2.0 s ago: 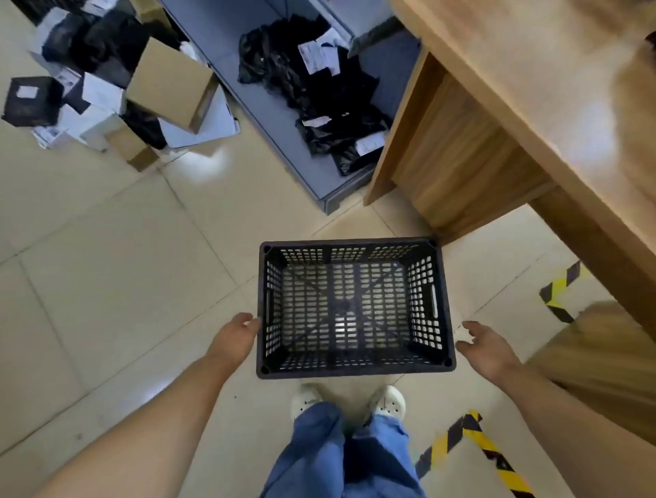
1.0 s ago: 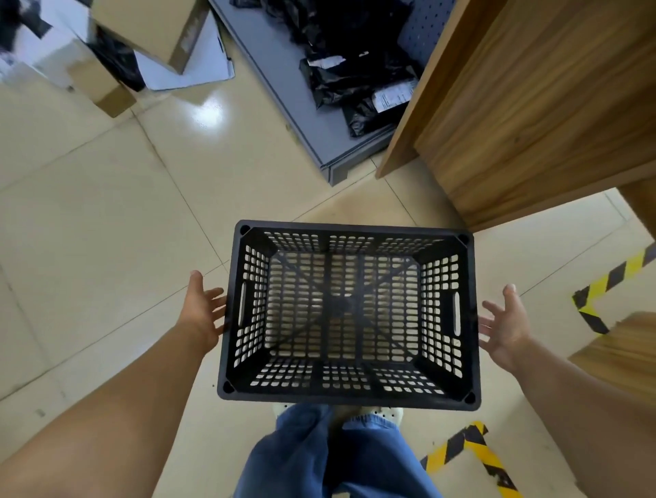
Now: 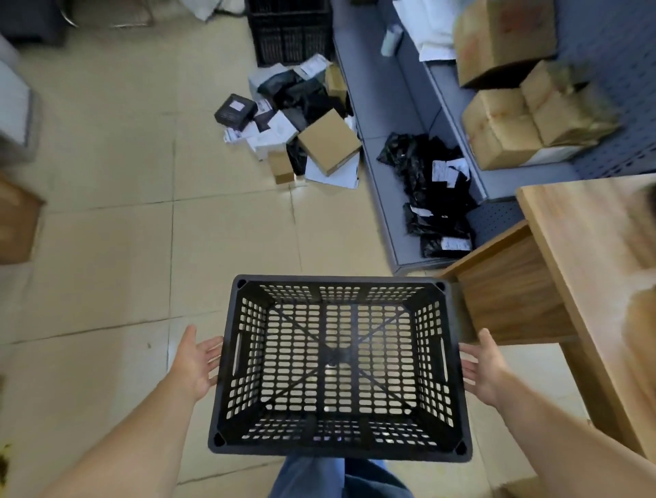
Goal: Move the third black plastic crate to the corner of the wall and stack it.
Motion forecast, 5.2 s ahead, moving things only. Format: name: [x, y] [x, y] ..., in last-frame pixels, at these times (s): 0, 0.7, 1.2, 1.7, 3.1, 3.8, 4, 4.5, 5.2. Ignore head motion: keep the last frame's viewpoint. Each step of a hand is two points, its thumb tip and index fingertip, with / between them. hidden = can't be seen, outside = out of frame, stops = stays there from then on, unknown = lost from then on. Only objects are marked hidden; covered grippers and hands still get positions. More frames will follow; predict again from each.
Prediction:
black plastic crate: [340, 365] [270, 406] outside outside hidden hidden hidden hidden hidden
left hand: [196, 323]/[228, 339] outside/[127, 478] outside outside unknown
right hand: [480, 330]/[451, 348] [369, 273]/[361, 303] [268, 293]/[280, 329] [65, 470]/[119, 486] outside unknown

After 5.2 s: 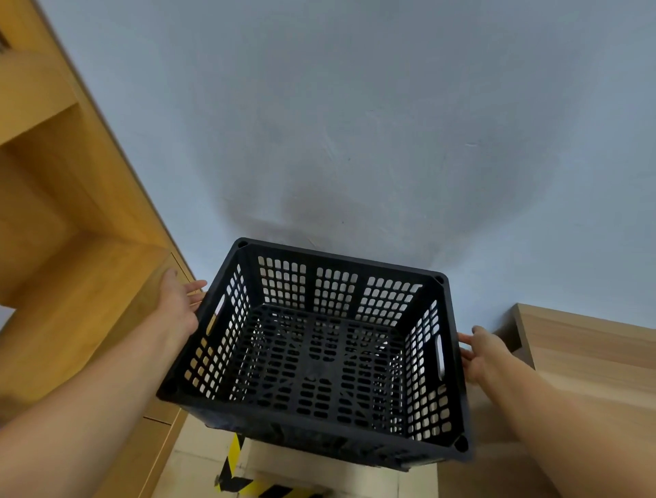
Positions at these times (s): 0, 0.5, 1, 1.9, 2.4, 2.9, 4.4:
black plastic crate: [323, 351] [312, 364] [310, 371] [310, 372] [310, 375] [309, 378] [300, 383]
left hand: [178, 266]/[213, 281] [181, 280]/[210, 294] [191, 361]/[184, 319] [190, 362]/[186, 321] [191, 361]/[188, 325] [208, 366]/[195, 331] [244, 371]/[246, 321]
right hand: [470, 329]/[446, 338] [472, 345]/[449, 351] [443, 424]/[453, 418] [446, 427]/[457, 413] [444, 423]/[457, 413] [447, 427]/[462, 417] [393, 426]/[421, 373]

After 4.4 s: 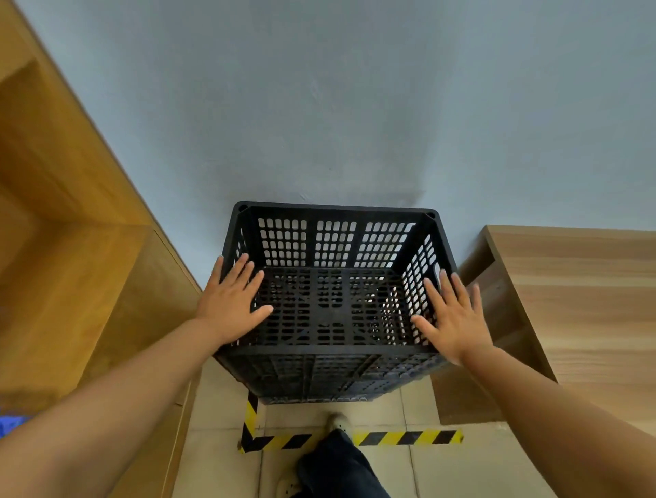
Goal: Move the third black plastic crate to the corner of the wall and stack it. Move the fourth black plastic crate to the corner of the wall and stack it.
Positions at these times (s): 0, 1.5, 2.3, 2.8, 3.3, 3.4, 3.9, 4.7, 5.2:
black plastic crate: [333, 293] [345, 267] [329, 273] stops
left hand: [275, 301]/[262, 263] [301, 223]/[284, 188] [421, 260]/[442, 232] outside/[654, 490] outside unknown
right hand: [416, 313]/[428, 274] [402, 223]/[413, 191] [451, 307]/[482, 284] outside unknown

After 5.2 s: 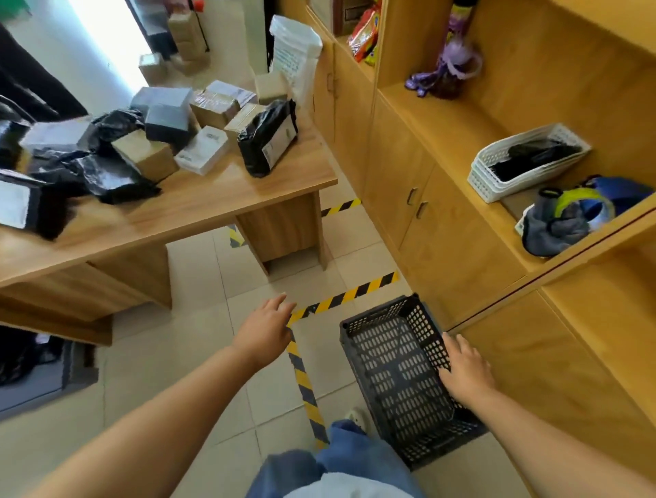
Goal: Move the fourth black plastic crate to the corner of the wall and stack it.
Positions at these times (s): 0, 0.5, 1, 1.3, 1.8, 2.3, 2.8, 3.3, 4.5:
black plastic crate: [410, 380] [410, 380] [410, 380] [410, 380] [400, 379] [396, 385] [379, 419] [428, 492] outside
left hand: [290, 324]/[295, 294] [350, 285]/[363, 269] [368, 291]/[378, 283] [381, 303]/[380, 299] [383, 296]/[378, 302] [381, 291]/[378, 305] [394, 307]/[385, 322] [487, 354]/[469, 372] outside
right hand: [439, 364]/[444, 328] [466, 389]/[497, 373] [446, 422]/[477, 432] [442, 430]/[465, 442] [450, 433]/[453, 449] [466, 454]/[445, 448] outside outside unknown

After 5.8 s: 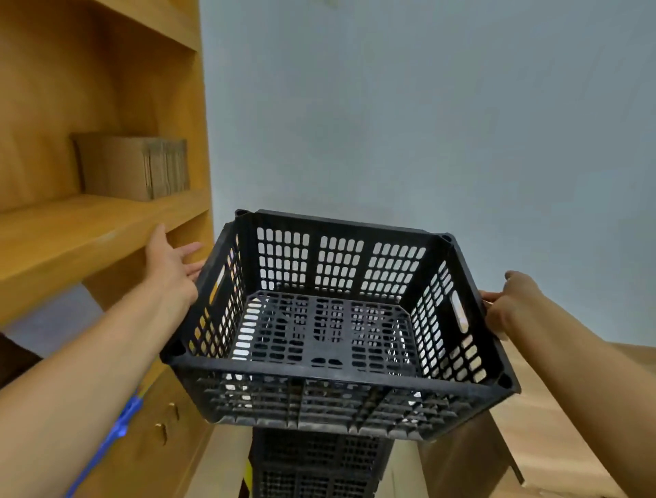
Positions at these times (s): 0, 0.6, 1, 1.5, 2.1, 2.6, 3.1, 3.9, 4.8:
black plastic crate: [336, 329] [334, 270] [343, 270] [344, 271] [339, 267] [338, 268] stops
left hand: [167, 224]/[211, 240] [232, 194]/[256, 210] [250, 197]/[270, 211] [258, 199]/[275, 215] [309, 260]/[300, 263] [309, 264]/[292, 270] [308, 258]/[287, 271] [301, 245]/[298, 246] [299, 252]/[296, 249]
right hand: [500, 272]/[471, 290] [441, 223]/[432, 241] [437, 221]/[431, 238] [438, 219]/[426, 234] [413, 256]/[424, 252] [419, 256]/[417, 260] [413, 257]/[414, 261] [396, 255]/[404, 250] [352, 253]/[359, 247]

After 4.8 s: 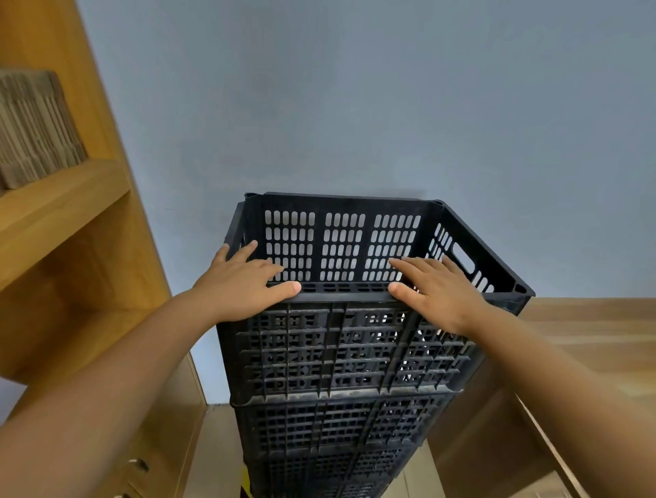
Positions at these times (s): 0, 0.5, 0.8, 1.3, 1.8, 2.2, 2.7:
left hand: [299, 282]/[286, 263] [287, 245]/[275, 218] [279, 215]/[264, 185] [291, 213]/[267, 188] [378, 222]/[369, 190] [379, 232]/[375, 201] [400, 306]/[385, 272]
right hand: [397, 284]/[390, 254] [469, 269]/[454, 238] [439, 231]/[442, 204] [417, 222]/[423, 190] [418, 222]/[425, 190] [430, 220]/[438, 191] [443, 279]/[440, 245]

